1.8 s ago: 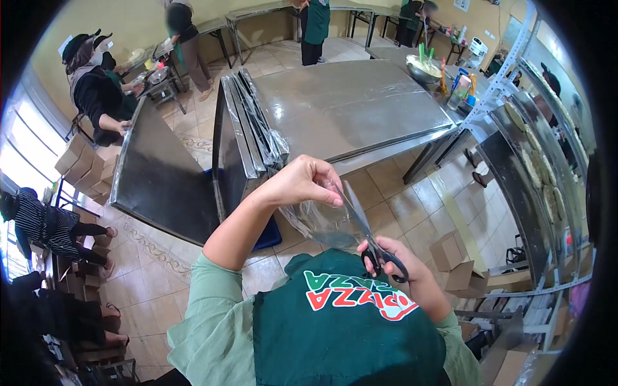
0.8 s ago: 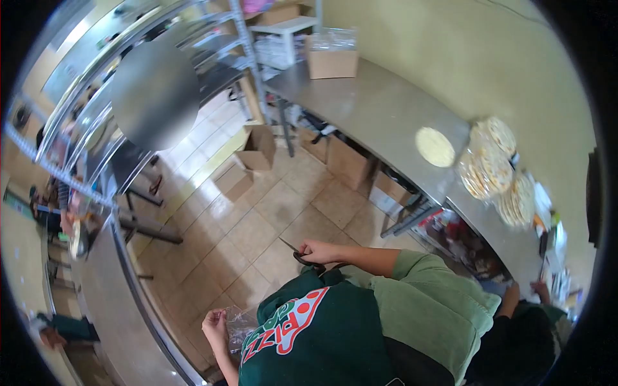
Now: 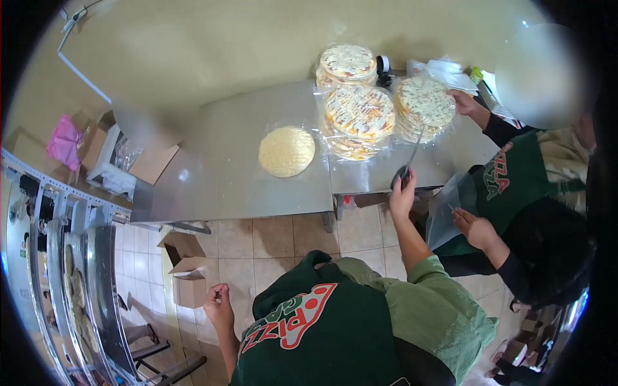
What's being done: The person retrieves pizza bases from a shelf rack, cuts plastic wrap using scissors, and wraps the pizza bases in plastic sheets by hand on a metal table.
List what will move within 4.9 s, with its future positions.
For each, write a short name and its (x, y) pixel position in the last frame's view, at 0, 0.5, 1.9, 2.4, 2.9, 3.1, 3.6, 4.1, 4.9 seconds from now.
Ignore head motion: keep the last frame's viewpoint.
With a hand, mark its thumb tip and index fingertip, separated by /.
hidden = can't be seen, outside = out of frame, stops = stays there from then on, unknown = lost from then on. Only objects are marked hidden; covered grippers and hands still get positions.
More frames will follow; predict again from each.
black-handled scissors: (407, 168) (384, 171) stops
clear plastic sheet: (222, 318) (219, 279) (137, 257) (135, 250) (106, 225) (104, 213) (137, 193) (180, 192) (190, 192)
left hand: (225, 286)/(224, 288) (217, 258)/(217, 259) (164, 284)/(144, 275) (132, 277)/(134, 266) (112, 250)/(99, 247) (112, 242)/(108, 235) (114, 212)/(119, 213) (150, 188)/(149, 188) (171, 205)/(164, 187)
right hand: (396, 180)/(408, 170) (383, 171)/(388, 170) (138, 260)/(139, 255) (143, 273)/(142, 252) (113, 237)/(114, 237) (113, 232)/(113, 231) (161, 166)/(163, 167) (230, 164)/(235, 163) (220, 180)/(225, 164)

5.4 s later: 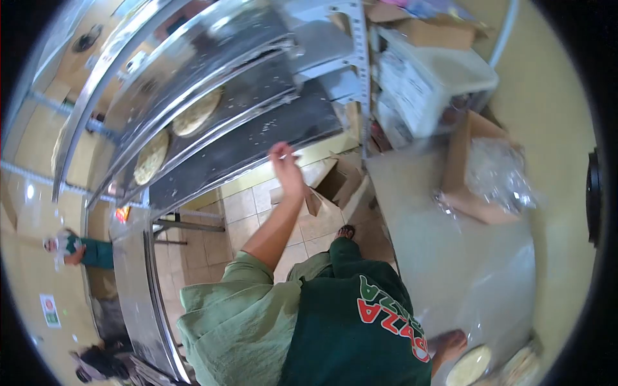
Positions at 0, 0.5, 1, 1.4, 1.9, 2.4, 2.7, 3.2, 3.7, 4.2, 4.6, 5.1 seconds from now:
clear plastic sheet: (454, 280) (463, 264) (447, 270) (440, 281) (443, 293) (451, 278) (438, 265) (444, 279) (445, 280) (446, 278) (437, 282) (471, 368)
cheese-topped pizza base: (197, 112) (189, 129) (200, 120) (324, 175) (449, 287) (451, 283) (446, 281) (446, 284) (445, 281) (446, 279) (440, 283) (472, 370)
left hand: (291, 151)/(287, 146) (161, 134)/(176, 122) (173, 123)/(185, 103) (305, 151)/(322, 148) (451, 261)/(455, 275) (460, 199)/(462, 186) (413, 214)/(413, 188) (433, 266)/(446, 240) (419, 305)/(439, 304) (420, 296)/(427, 292) (437, 261)/(436, 256) (479, 356)/(485, 344)
right hand: (458, 333)/(463, 334) (461, 314)/(465, 316) (464, 326)/(466, 327) (450, 345)/(462, 348) (443, 353)/(447, 359) (455, 310)/(469, 306) (421, 269)/(437, 266) (452, 270)/(471, 269) (472, 274)/(483, 270) (453, 283)/(471, 284) (446, 300)/(446, 308) outside

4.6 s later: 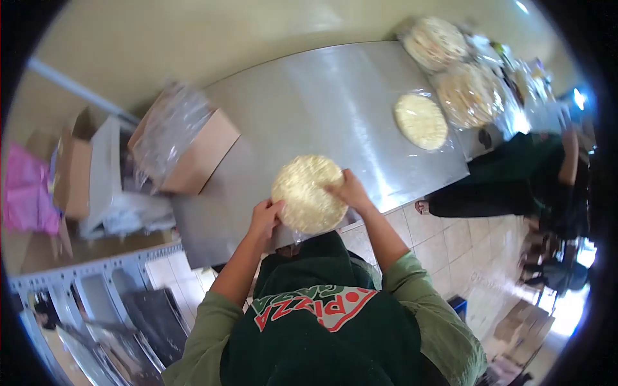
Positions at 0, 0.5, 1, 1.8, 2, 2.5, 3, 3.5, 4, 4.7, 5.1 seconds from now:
clear plastic sheet: (309, 197) (421, 128) (422, 120) stops
cheese-topped pizza base: (310, 194) (423, 126) (423, 119) stops
cardboard box of plastic sheets: (183, 140) (183, 140) (183, 140) (183, 140) (183, 140) (188, 147) (185, 138) (162, 141) (178, 135) (170, 131) (206, 110)
clear plastic sheet: hidden hidden hidden hidden (129, 116) (110, 143) (90, 245) (105, 300) (64, 171) (95, 153) (90, 157)
crumpled clear plastic piece: hidden hidden hidden hidden hidden hidden (103, 126) (103, 126) (103, 126) (103, 126) (140, 115)
left hand: (283, 202)/(280, 199) (404, 124)/(390, 116) (417, 113)/(404, 98) (165, 132)/(132, 126) (111, 129)/(110, 134) (101, 172)/(105, 166) (70, 278)/(69, 263) (97, 333)/(91, 321) (71, 213)/(66, 206) (99, 186)/(86, 198) (98, 183)/(87, 194)
right hand: (327, 187)/(341, 178) (443, 128)/(443, 124) (414, 106)/(413, 91) (347, 88)/(349, 70) (223, 120)/(217, 82) (163, 154)/(165, 131) (195, 125)/(194, 115) (158, 158)/(130, 150) (170, 149)/(172, 145) (132, 147)/(134, 146) (151, 140)/(145, 130)

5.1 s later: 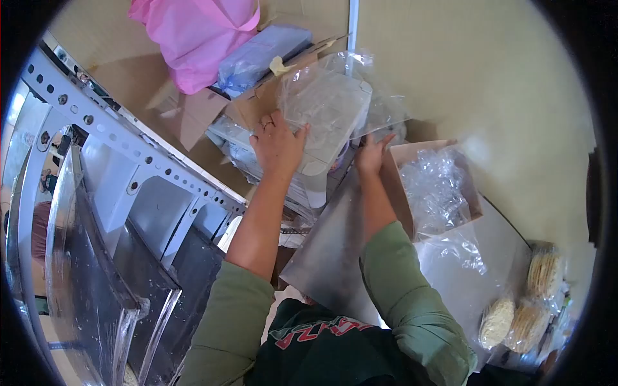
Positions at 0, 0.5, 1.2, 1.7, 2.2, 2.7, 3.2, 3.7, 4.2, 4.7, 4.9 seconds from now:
cardboard box of plastic sheets: (432, 191) (432, 191) (434, 187) (450, 235) (410, 181) (404, 189) (404, 189) (404, 189) (404, 189) (454, 154) (432, 155)
clear plastic sheet: (326, 96) (322, 100) (373, 105) (365, 173) (338, 197) hidden hidden hidden hidden hidden hidden
crumpled clear plastic piece: (386, 121) (375, 135) (393, 232) (427, 313) (375, 238) (424, 284) (439, 311) (419, 316) (335, 224) (376, 175) (361, 172)
left hand: (305, 128)/(276, 117) (290, 131)/(270, 94) (348, 155)/(342, 120) (343, 206)/(341, 191) (327, 193)/(329, 192) (351, 266)/(350, 255) (420, 302)/(425, 298) (419, 305)/(416, 282) (347, 256)/(333, 239) (356, 206)/(358, 192) (367, 201)/(366, 185)
right hand: (367, 147)/(369, 131) (356, 158)/(363, 157) (418, 243)/(419, 239) (456, 304)/(455, 306) (407, 249)/(407, 244) (429, 313)/(435, 307) (463, 334)/(460, 322) (428, 326)/(440, 309) (418, 276)/(426, 249) (453, 219)/(455, 211) (438, 220)/(434, 211)

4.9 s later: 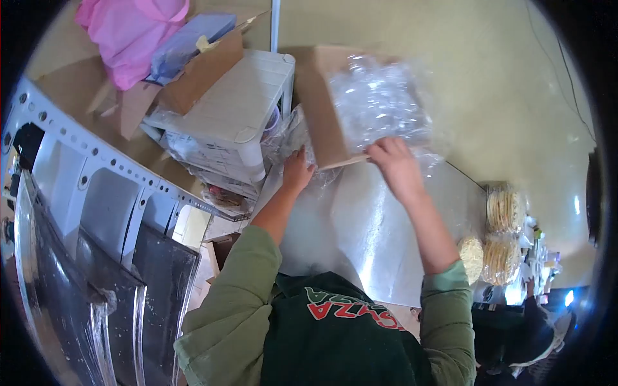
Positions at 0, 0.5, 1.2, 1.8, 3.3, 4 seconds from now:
cardboard box of plastic sheets: (362, 108) (336, 129) stops
crumpled clear plastic piece: (297, 140) (285, 161) stops
clear plastic sheet: hidden (371, 129) (432, 275) (422, 279) (354, 258) (368, 262)
left hand: (308, 165)/(304, 150) (342, 160)/(339, 134) (433, 235)/(432, 231) (386, 280)/(386, 271) (360, 266)/(358, 270) (286, 238)/(290, 253)
right hand: (376, 161)/(371, 153) (399, 169)/(394, 150) (452, 295)/(438, 276) (458, 258)/(450, 260) (384, 274)/(382, 265) (428, 250)/(424, 249)

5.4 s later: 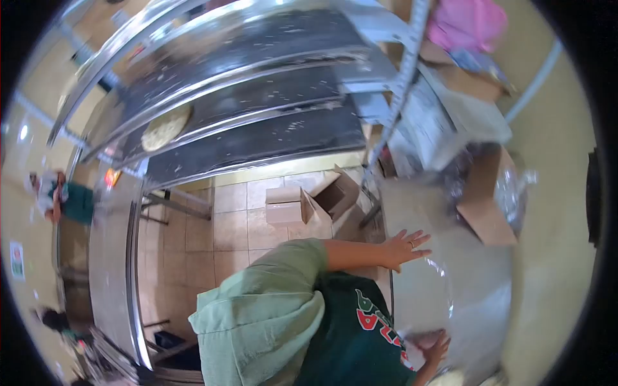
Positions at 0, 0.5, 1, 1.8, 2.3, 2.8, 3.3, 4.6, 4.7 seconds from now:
cheese-topped pizza base: (166, 126) (165, 131) (240, 170) (394, 249) (427, 296) (420, 275) stops
clear plastic sheet: (425, 294) (435, 256) (430, 272) (418, 301) (434, 283) (427, 274) (445, 257) (442, 295) (440, 293)
left hand: (397, 269)/(426, 248) (147, 157)/(166, 151) unknown
right hand: (414, 348)/(448, 334) (427, 325)/(441, 318) unknown

